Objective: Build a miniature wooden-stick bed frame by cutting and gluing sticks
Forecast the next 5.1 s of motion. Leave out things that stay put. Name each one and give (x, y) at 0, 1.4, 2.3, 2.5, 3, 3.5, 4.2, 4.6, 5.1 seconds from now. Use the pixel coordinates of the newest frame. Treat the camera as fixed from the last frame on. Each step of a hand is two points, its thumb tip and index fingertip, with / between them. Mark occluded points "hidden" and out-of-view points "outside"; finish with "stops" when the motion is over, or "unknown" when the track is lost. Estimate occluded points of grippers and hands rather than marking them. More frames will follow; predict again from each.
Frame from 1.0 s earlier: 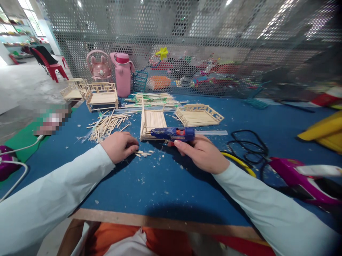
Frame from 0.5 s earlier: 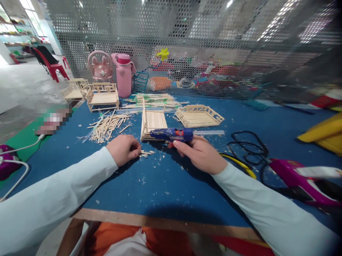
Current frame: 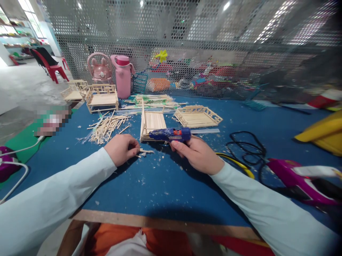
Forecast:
blue hot glue gun: (175, 135) (198, 125) stops
short wooden stick piece: hidden hidden (148, 147) (148, 146) (144, 137) (144, 135) stops
left hand: (136, 150)/(137, 152) (139, 150)/(140, 153) (147, 146)/(145, 150) (147, 146)/(146, 149) (142, 139)/(139, 135) (143, 139)/(141, 136) stops
right hand: (172, 141)/(175, 152) (207, 127)/(201, 118) (155, 152)/(154, 155) (150, 147)/(148, 148) (149, 136)/(147, 136) (147, 134)/(142, 135) stops

